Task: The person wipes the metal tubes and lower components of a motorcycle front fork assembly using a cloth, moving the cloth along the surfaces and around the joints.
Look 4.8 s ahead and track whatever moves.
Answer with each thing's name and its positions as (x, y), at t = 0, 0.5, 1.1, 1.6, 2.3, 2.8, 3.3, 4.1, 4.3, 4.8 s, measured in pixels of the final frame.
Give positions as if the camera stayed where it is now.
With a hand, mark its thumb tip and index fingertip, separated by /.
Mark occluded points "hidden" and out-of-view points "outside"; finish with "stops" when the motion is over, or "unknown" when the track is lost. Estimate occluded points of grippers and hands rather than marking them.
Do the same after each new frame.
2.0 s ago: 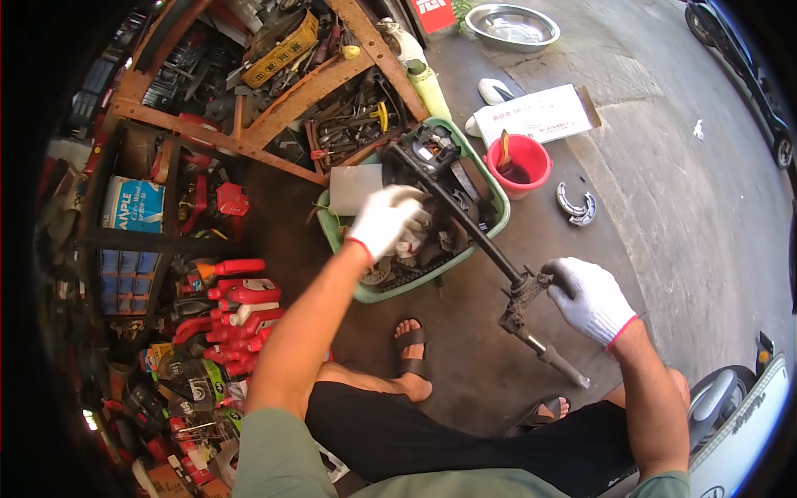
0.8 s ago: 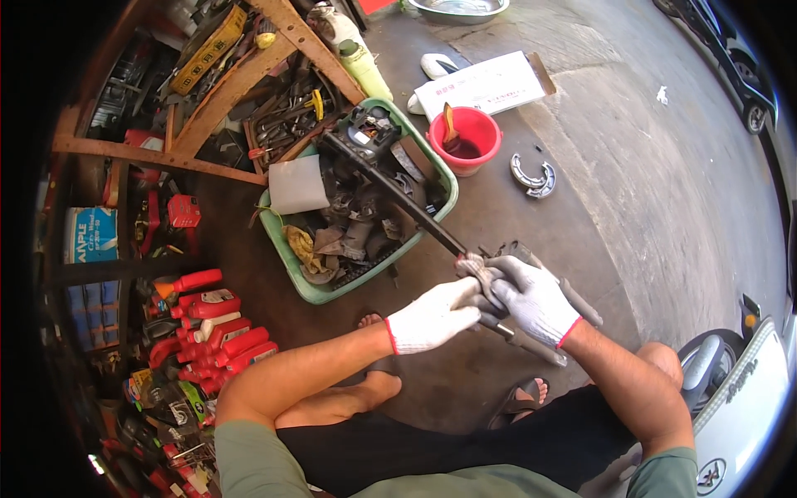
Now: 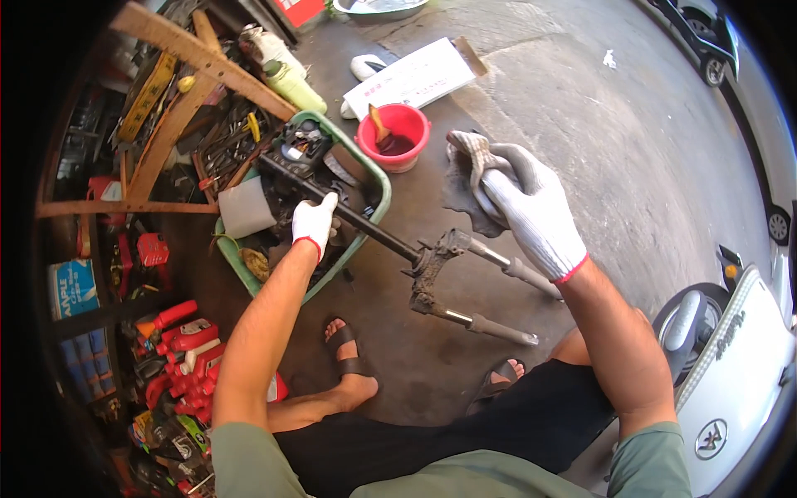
motorcycle front fork assembly: (411, 255) (417, 258) (467, 208) (466, 193) (477, 257) (496, 273) (482, 276) (495, 281) (490, 282) (480, 282)
dirty knit glove rag: (471, 178) (514, 182) (519, 183) (578, 230) (553, 199) (544, 199) (548, 253) (513, 369) (513, 368) (509, 374)
left hand: (335, 194)/(325, 205) (330, 190)/(328, 198) (404, 204)/(394, 200) (452, 159)/(457, 161) (419, 198)/(421, 202) (417, 203)/(419, 206) (410, 208)/(414, 214) (427, 193)/(433, 202) stops
right hand: (484, 173)/(479, 160) (539, 182)/(528, 164) (540, 186)/(529, 173) (599, 233)/(589, 210) (575, 201)/(562, 189) (567, 206)/(558, 186) (563, 258)/(560, 246) (516, 378)/(517, 375) stops

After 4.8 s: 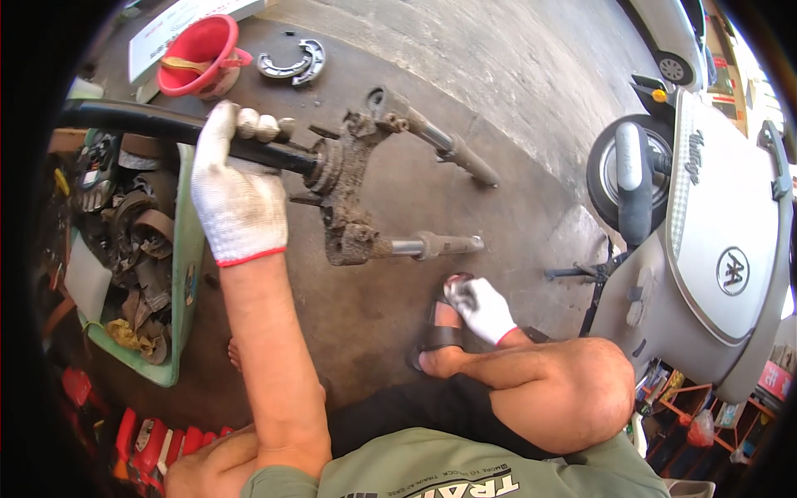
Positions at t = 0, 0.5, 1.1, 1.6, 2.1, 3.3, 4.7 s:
motorcycle front fork assembly: (303, 162) (222, 170) (240, 178) (298, 174) (302, 159) (367, 142) (369, 142)
dirty knit glove rag: (458, 294) (518, 231) outside hidden hidden hidden hidden
left hand: (224, 109)/(233, 115) (230, 116)/(233, 112) (271, 89)/(272, 81) (307, 87)/(297, 58) (315, 82)/(312, 79) (369, 73)/(368, 72) (372, 76)/(360, 78)
right hand: (463, 295)/(467, 288) (523, 231)/(525, 221) outside unknown

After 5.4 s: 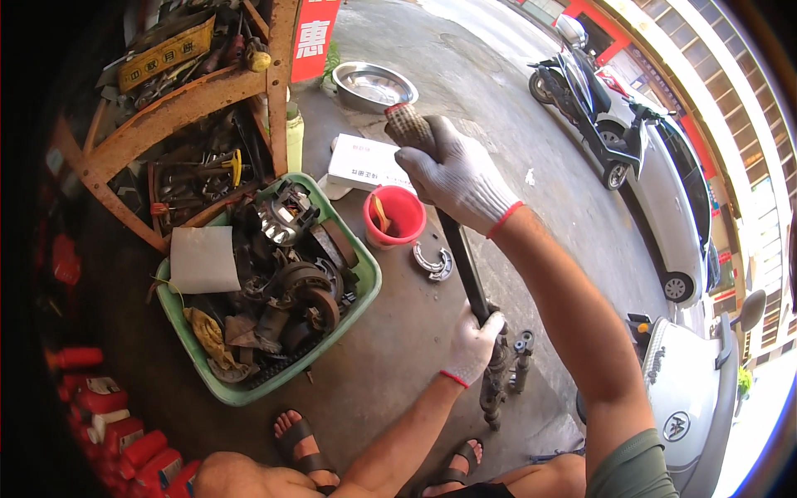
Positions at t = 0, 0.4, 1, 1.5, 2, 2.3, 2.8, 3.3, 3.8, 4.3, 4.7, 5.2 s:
motorcycle front fork assembly: (497, 346) (492, 343) (498, 345) (500, 346) (499, 345) (502, 347) (489, 346) (474, 338) (476, 340) (478, 344) (471, 329) (477, 334)
dirty knit glove rag: (408, 132) (488, 179) (457, 167) (460, 144) (432, 175) (479, 148) (502, 172) (548, 322) (531, 327) (504, 330) (476, 345) (484, 348)
left hand: (499, 317)/(494, 310) (493, 316)/(489, 309) (500, 316)/(497, 314) (503, 319)/(497, 315) (502, 319)/(497, 314) (503, 322)/(499, 315) (489, 315)/(489, 307) (463, 296)/(464, 281) (467, 298)/(465, 290) (470, 297)/(469, 291) (472, 297)/(471, 292) (478, 297)/(477, 292)
right hand: (403, 157)/(417, 136) (495, 167)/(485, 171) (457, 155)/(443, 164) (472, 122)/(451, 146) (423, 196)/(437, 166) (484, 136)/(467, 147) (516, 149)/(500, 166) (560, 307)/(544, 299) (538, 331)/(537, 316) (521, 344)/(519, 329) (486, 368)/(473, 355) (504, 360)/(485, 355)

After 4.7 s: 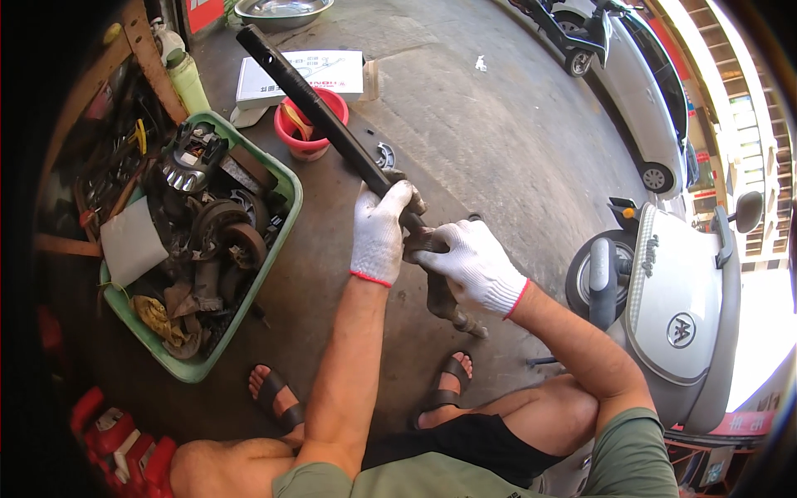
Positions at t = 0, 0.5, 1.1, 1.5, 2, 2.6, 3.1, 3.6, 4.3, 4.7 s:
motorcycle front fork assembly: (412, 224) (422, 230) (429, 237) (428, 237) (429, 231) (436, 235) (429, 239) stops
dirty knit glove rag: (425, 244) (437, 245) (459, 192) (478, 226) (448, 226) (460, 226) (441, 200) (452, 231) (449, 225) (475, 219)
left hand: (405, 185)/(404, 179) (413, 183)/(411, 177) (416, 183)/(413, 174) (413, 184)/(409, 176) (420, 184)/(418, 171) (422, 169)/(411, 154) (413, 171)/(403, 154) (407, 172)/(400, 159) unknown
right hand: (444, 270)/(423, 257) (465, 257)/(439, 254) (484, 207)/(462, 192) (488, 217)/(476, 206) (467, 226)/(470, 209) (459, 229)/(444, 214) (428, 223)/(428, 214) (462, 252)/(453, 228) (459, 244)/(452, 228) (492, 236)/(485, 217)

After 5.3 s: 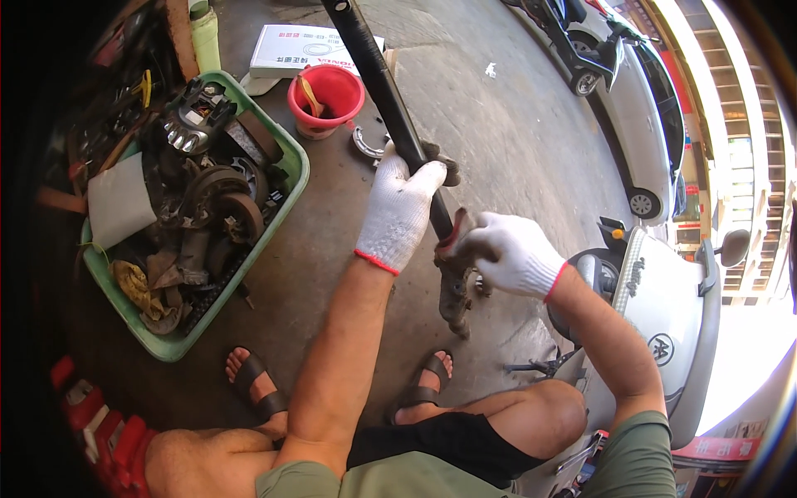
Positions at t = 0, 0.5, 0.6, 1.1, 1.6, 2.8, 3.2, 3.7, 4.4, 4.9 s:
motorcycle front fork assembly: (442, 225) (438, 228) (438, 233) (447, 234) (458, 235) (593, 208) (612, 214) (631, 220) (622, 222) (629, 222)
dirty knit glove rag: (462, 243) (459, 229) (492, 194) (460, 212) (460, 162) (574, 119) (559, 190) (566, 230) (562, 175) (582, 218)
left hand: (436, 164)/(433, 148) (427, 163)/(425, 150) (426, 163)/(424, 149) (435, 166)/(430, 145) (443, 192)/(444, 140) (596, 161)/(590, 87) (563, 213)/(555, 174) (559, 248)/(578, 216) (567, 189)/(567, 166) (571, 223)/(586, 210)
right hand: (483, 257)/(467, 248) (475, 246)/(472, 231) (501, 210)/(497, 193) (456, 223)/(447, 212) (458, 157)/(446, 147) (705, 102)/(692, 99) (721, 142)/(714, 129) (730, 168)/(724, 145) (738, 184)/(735, 158) (743, 195)/(739, 165)

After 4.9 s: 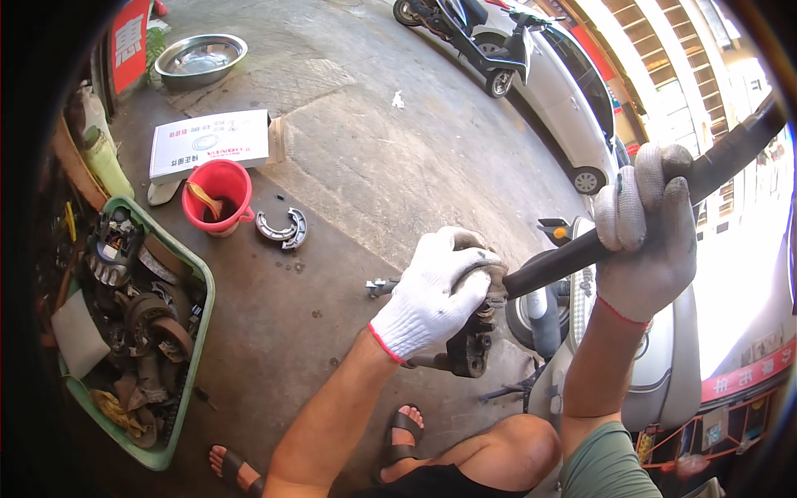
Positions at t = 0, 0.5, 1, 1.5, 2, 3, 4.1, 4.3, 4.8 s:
motorcycle front fork assembly: (523, 280) (514, 295) (522, 295) (525, 294) (521, 297) (505, 299) (595, 307) (621, 315) (621, 312)
dirty knit glove rag: (486, 268) (432, 280) (469, 284) (427, 303) (421, 309) (391, 302) (381, 282) (413, 314) (404, 301)
left hand: (473, 278)/(489, 256) (430, 281)/(436, 275) (463, 292)/(479, 271) (431, 302)/(429, 296) (432, 300)/(435, 271) (402, 268)/(406, 264) (422, 245)/(417, 250) (455, 281)/(438, 284) (442, 275)/(433, 270)
right hand: (687, 192)/(674, 150) (687, 200)/(675, 161) (685, 197)/(674, 161) (677, 181)/(666, 149) (660, 152)/(636, 119) (573, 54)/(551, 41) (688, 164)/(643, 124) (703, 200)/(671, 147) (711, 200)/(669, 136)

